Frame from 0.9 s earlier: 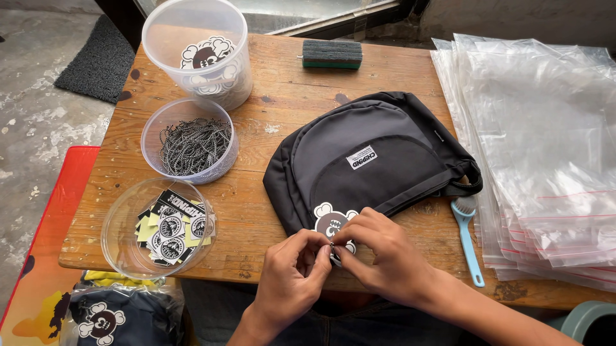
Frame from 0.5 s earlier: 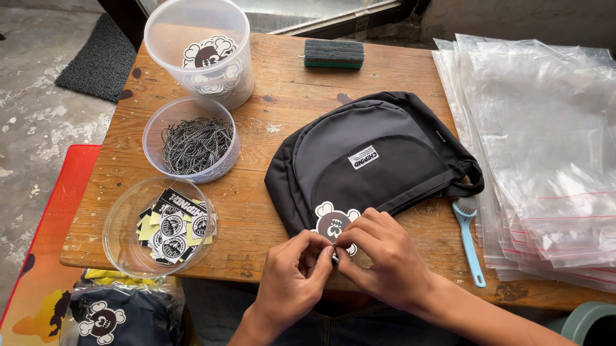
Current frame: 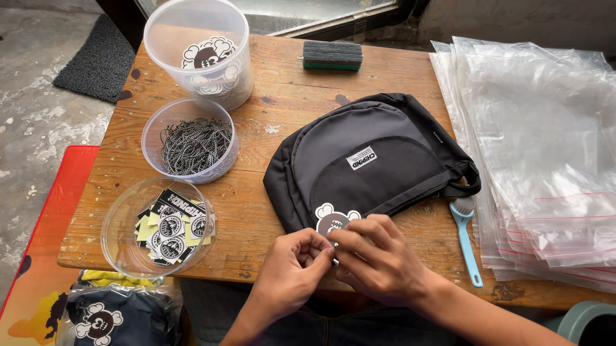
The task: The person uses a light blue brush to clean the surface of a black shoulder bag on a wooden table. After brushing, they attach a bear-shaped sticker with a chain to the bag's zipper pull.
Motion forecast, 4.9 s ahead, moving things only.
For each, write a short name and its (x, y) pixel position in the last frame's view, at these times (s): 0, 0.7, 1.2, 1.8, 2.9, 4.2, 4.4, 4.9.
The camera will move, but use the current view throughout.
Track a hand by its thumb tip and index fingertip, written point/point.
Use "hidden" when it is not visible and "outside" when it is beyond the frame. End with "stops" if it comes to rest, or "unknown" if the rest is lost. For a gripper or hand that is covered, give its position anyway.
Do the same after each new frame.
bear-shaped sticker tag with chain: (334, 226) (336, 226) (335, 226) (334, 227) (341, 208) (337, 204) (339, 204) (335, 209)
left hand: (333, 250)/(331, 258) (334, 252)/(332, 255) (327, 246)/(326, 254) (331, 246)/(331, 255) (316, 245)/(316, 237) (320, 259)/(322, 231) (319, 258)/(323, 231) (302, 245)/(281, 211)
right hand: (331, 262)/(338, 251) (344, 252)/(346, 252) (338, 242)/(342, 239) (338, 241)/(343, 246) (340, 219)/(340, 191) (341, 215)/(350, 181) (345, 206)/(350, 180) (385, 167)/(405, 137)

